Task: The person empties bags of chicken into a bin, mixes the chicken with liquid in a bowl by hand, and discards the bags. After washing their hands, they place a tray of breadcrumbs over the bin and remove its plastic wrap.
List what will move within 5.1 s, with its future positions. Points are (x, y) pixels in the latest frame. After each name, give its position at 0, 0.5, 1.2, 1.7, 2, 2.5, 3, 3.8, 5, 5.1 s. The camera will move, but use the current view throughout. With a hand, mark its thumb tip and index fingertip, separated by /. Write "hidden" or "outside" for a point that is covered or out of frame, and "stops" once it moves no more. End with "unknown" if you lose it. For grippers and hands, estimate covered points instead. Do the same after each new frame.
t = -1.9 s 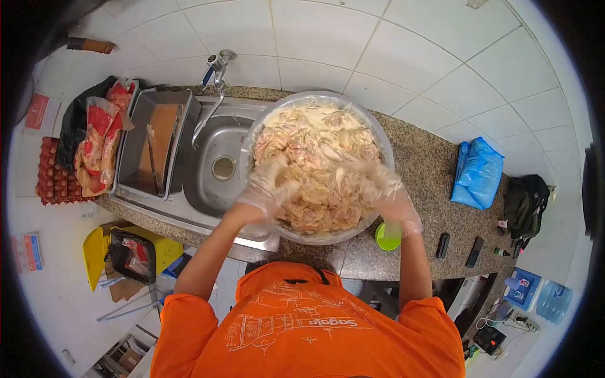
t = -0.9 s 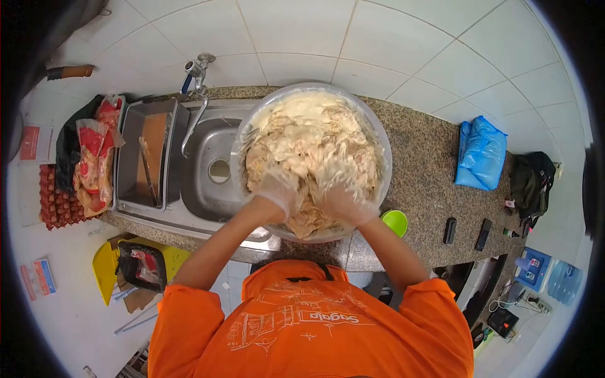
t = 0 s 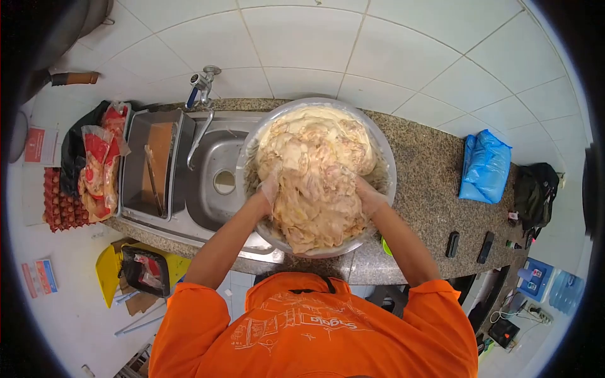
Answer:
chicken pieces in creamy marinade: (316, 180) (315, 179) (317, 177) (316, 178) (316, 176) (317, 177) (317, 177) (314, 184) (144, 246) (144, 246)
left hand: (287, 158)/(309, 171) (323, 198)/(311, 183) (275, 120)/(284, 128) (297, 117)/(294, 126) (293, 209)/(295, 193) (265, 196)/(266, 179) (289, 143)/(295, 155) (251, 171)/(290, 161) (120, 276)/(128, 279) (119, 274)/(128, 276)
right hand: (339, 169)/(329, 170) (327, 213)/(333, 199) (344, 116)/(341, 122) (317, 129)/(317, 129) (321, 216)/(315, 195) (368, 167)/(372, 161) (332, 147)/(326, 149) (356, 172)/(359, 162) (135, 285)/(131, 277) (135, 287)/(132, 281)

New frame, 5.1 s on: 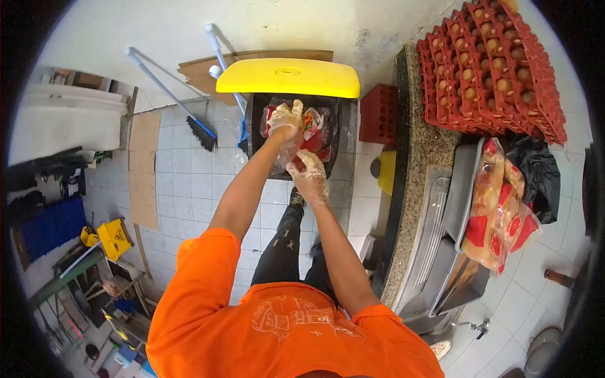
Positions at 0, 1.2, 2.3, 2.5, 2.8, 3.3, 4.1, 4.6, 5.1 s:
left hand: (298, 99)/(286, 105) (308, 119)/(306, 113) (294, 157)/(274, 121) (285, 143)/(265, 120) (284, 127)/(266, 102) (285, 120)/(269, 109) (290, 325)/(303, 318) (203, 376)/(206, 371) (165, 376)/(161, 370)
right hand: (291, 163)/(301, 150) (296, 139)/(309, 128) (292, 126)/(299, 135) (287, 131)/(293, 134) (278, 144)/(284, 132) (341, 245)/(348, 238) (195, 315)/(197, 312) (175, 327)/(176, 324) (149, 357)/(149, 355)

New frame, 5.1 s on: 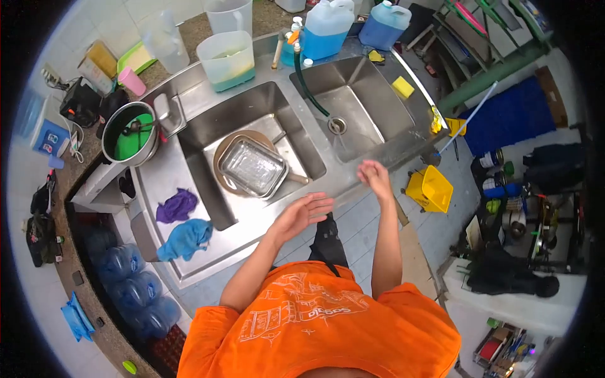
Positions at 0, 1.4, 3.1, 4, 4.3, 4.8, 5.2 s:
gray plastic bin: hidden hidden hidden hidden outside (502, 7) (508, 13)
left hand: (311, 191)/(326, 193) (325, 122)/(325, 129) (317, 122)/(321, 123) (349, 105)/(353, 114) (371, 69)/(372, 83) (387, 111)/(380, 106) (391, 115)/(384, 114)
right hand: (363, 164)/(363, 160) (338, 122)/(332, 130) (322, 136)/(319, 135) (323, 145)/(324, 144) (372, 88)/(372, 95) (385, 121)/(382, 116) (407, 75)/(399, 74)

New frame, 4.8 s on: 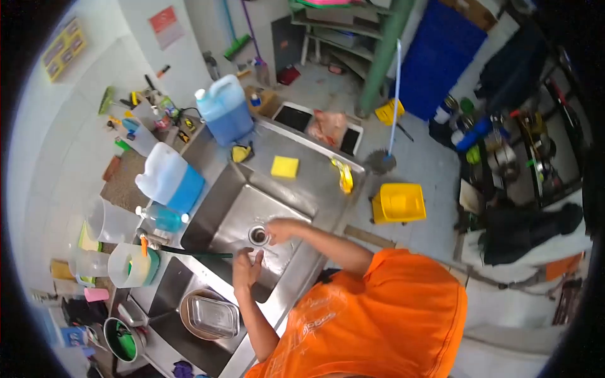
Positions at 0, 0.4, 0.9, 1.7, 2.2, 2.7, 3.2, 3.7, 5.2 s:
gray plastic bin: outside outside outside outside (352, 90) outside (164, 334) hidden outside
left hand: (259, 252)/(250, 249) (254, 272)/(253, 265) (266, 253)/(249, 258) (265, 249)/(252, 257) (287, 308)/(288, 313) outside outside outside unknown
right hand: (274, 244)/(271, 236) (259, 186)/(250, 190) outside outside (422, 94)/(421, 94) (277, 337)/(272, 334) (212, 336)/(213, 336) outside outside

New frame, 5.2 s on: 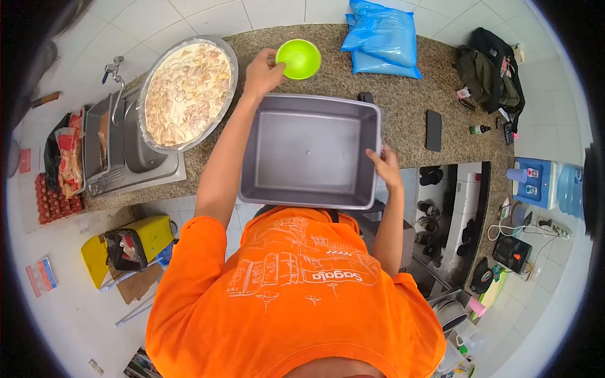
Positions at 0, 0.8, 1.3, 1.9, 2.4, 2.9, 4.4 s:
small green bowl: (298, 59) (397, 140) (402, 113) (412, 103) stops
small black remote-like device: (366, 98) (366, 98) (366, 98) (366, 98) (371, 105) (389, 126) (391, 136)
left hand: (283, 62)/(277, 54) (367, 163)/(356, 141) (263, 195)/(265, 184) (239, 183)/(232, 180) (237, 191)/(234, 187) (237, 187)/(234, 185) (252, 179)/(255, 180)
right hand: (371, 149)/(373, 145) (406, 141)/(396, 136) (412, 113)/(404, 114) (382, 134)/(373, 139) (372, 110)/(389, 103) (394, 132)/(398, 134) (283, 183)/(269, 167)

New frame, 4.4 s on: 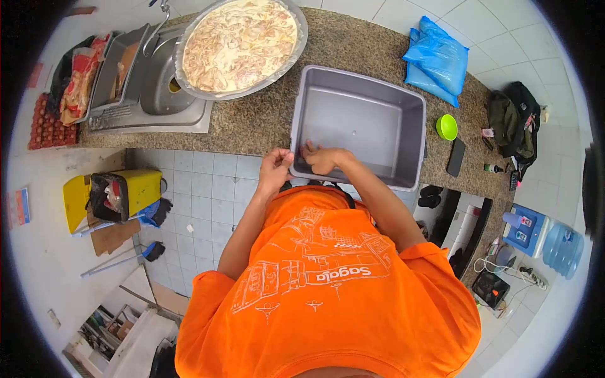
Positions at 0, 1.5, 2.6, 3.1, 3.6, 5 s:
gray plastic bin: (357, 129) (363, 136) (366, 141) (366, 137) (365, 139) (362, 131)
left hand: (291, 151)/(293, 153) (293, 146)/(294, 151) (312, 123)/(308, 119) (300, 117)/(297, 117) (263, 153)/(263, 151) (297, 121)/(291, 119)
right hand: (319, 164)/(306, 145) (476, 313)/(458, 317) (337, 255)/(334, 258) (307, 280)/(307, 279) (308, 276)/(306, 272) (419, 199)/(408, 194)

